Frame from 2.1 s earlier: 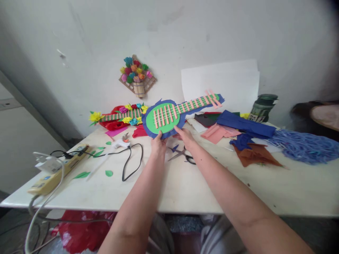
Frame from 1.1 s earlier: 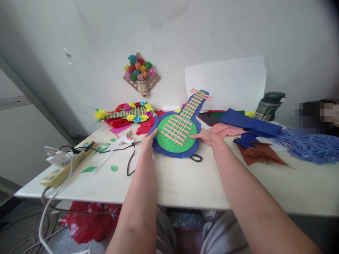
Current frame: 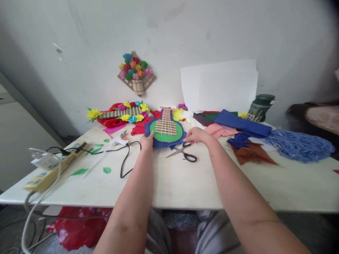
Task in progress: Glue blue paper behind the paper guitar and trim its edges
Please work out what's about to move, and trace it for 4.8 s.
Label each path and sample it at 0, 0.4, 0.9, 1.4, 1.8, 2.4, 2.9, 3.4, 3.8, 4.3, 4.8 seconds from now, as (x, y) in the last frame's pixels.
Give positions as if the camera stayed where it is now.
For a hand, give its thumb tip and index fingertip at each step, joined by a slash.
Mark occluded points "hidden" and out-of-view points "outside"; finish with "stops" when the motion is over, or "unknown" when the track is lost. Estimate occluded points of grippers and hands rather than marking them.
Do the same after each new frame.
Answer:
black-handled scissors: (181, 151) (182, 151) (186, 154) (180, 148) (181, 147) (185, 149) (179, 147) (177, 149) (174, 147) (176, 146) (171, 145)
left hand: (155, 131)/(152, 132) (153, 129)/(151, 130) (153, 128)/(152, 131) (157, 139)/(151, 138) (157, 142)/(153, 140) (142, 139)/(142, 143) (150, 137)/(148, 143) (155, 144)/(155, 142) stops
right hand: (183, 142)/(187, 141) (187, 156)/(181, 145) (190, 152)/(181, 148) (190, 148)/(182, 145) (188, 152)/(180, 146) (188, 155)/(187, 154) (176, 151)/(181, 153) (174, 152)/(179, 154) (171, 149)/(175, 152) (174, 148)/(178, 152) (169, 148)/(173, 150)

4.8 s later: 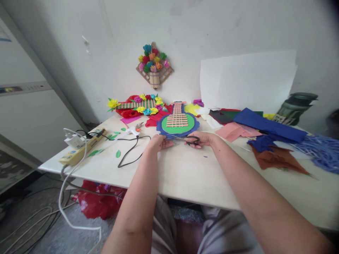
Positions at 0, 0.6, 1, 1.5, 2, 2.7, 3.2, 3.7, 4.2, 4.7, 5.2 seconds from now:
black-handled scissors: (185, 140) (185, 140) (181, 140) (181, 140) (177, 140) (173, 139) (172, 138) (170, 138) (169, 138) (168, 136) (166, 136)
left hand: (167, 137)/(168, 135) (167, 137)/(168, 136) (167, 138)/(169, 136) (166, 138)/(169, 136) (166, 138)/(169, 136) (166, 138)/(170, 136) (167, 140)/(171, 138) (168, 141)/(171, 139) (167, 140)/(171, 138) (167, 140)/(172, 140) (167, 141)/(171, 142)
right hand: (183, 141)/(186, 145) (182, 143)/(186, 145) (177, 142)/(183, 145) (176, 142)/(182, 144) (171, 142)/(180, 143) (167, 139)/(175, 143) (164, 138)/(172, 142) (161, 137)/(170, 142) (159, 136)/(169, 141) (158, 135)/(167, 140) (157, 133)/(166, 138)

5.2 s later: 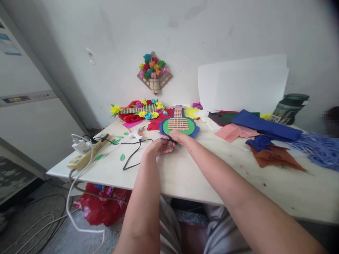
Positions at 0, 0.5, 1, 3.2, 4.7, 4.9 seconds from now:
black-handled scissors: (168, 138) (186, 126) (212, 134) (213, 136) (217, 137) (217, 137)
left hand: (169, 143)/(172, 144) (169, 137)/(169, 139) (191, 140)/(189, 147) (175, 132)/(165, 127) unknown
right hand: (159, 136)/(168, 141) (178, 125)/(179, 128) (215, 139)/(214, 136) (216, 128)/(214, 127) (191, 135)/(193, 134) (192, 134)/(193, 137)

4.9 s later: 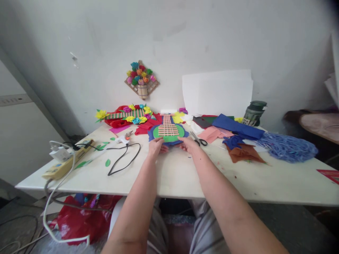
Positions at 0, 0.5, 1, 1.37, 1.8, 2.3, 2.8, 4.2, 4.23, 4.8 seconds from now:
black-handled scissors: (197, 139) (197, 139) (197, 139) (197, 139) (197, 139) (195, 137) (198, 142) (179, 145) stops
left hand: (164, 141)/(163, 137) (168, 140)/(169, 137) (170, 142)/(170, 138) (170, 141)/(171, 140) (167, 138)/(167, 138) (166, 137)/(166, 137) (164, 136)/(163, 137) (164, 136)/(161, 141) stops
right hand: (177, 137)/(178, 140) (177, 142)/(178, 141) (175, 141)/(177, 140) (174, 141)/(176, 139) (179, 134)/(180, 142) (195, 139)/(198, 139) (196, 142)/(196, 139) (176, 146)/(174, 143) stops

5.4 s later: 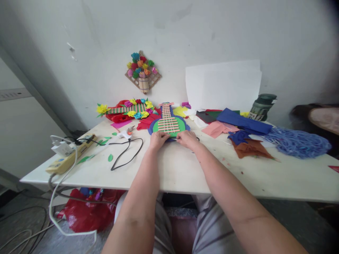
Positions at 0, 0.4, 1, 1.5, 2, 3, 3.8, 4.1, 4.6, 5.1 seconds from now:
black-handled scissors: (181, 139) (181, 140) (182, 139) (186, 142) (186, 141) (204, 136) (209, 142) stops
left hand: (169, 135)/(168, 137) (170, 140)/(170, 138) (169, 140)/(171, 138) (169, 139)/(172, 139) (169, 139)/(171, 139) (172, 144)/(172, 145) (172, 142)/(173, 143) (172, 142)/(173, 142) (165, 139)/(165, 130) (163, 137)/(160, 128)
right hand: (177, 140)/(177, 139) (177, 141)/(176, 140) (178, 140)/(177, 139) (184, 143)/(182, 141) (184, 142)/(182, 140) (200, 136)/(198, 135) (182, 137)/(181, 134) (180, 138)/(177, 139) (179, 137)/(174, 134) (178, 137)/(176, 128)

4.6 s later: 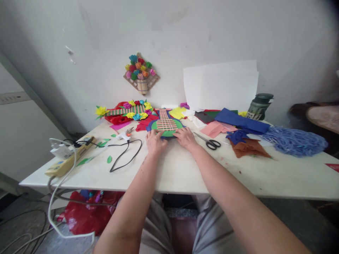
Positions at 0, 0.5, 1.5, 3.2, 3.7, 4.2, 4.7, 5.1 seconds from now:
green paper guitar with blue backing: (166, 125) (166, 125) (173, 122) hidden (162, 126) stops
black-handled scissors: (208, 143) (208, 143) (208, 143) (208, 143) (210, 141) (212, 140) (202, 136) (191, 134)
left hand: (164, 140)/(164, 131) (162, 138)/(158, 129) (156, 129)/(152, 126) unknown
right hand: (177, 137)/(173, 135) (177, 138)/(175, 129) (185, 134)/(181, 128) (189, 135)/(187, 130) (200, 137)/(201, 135) (203, 137)/(203, 135) (198, 136)/(195, 132) (191, 135)/(188, 132)

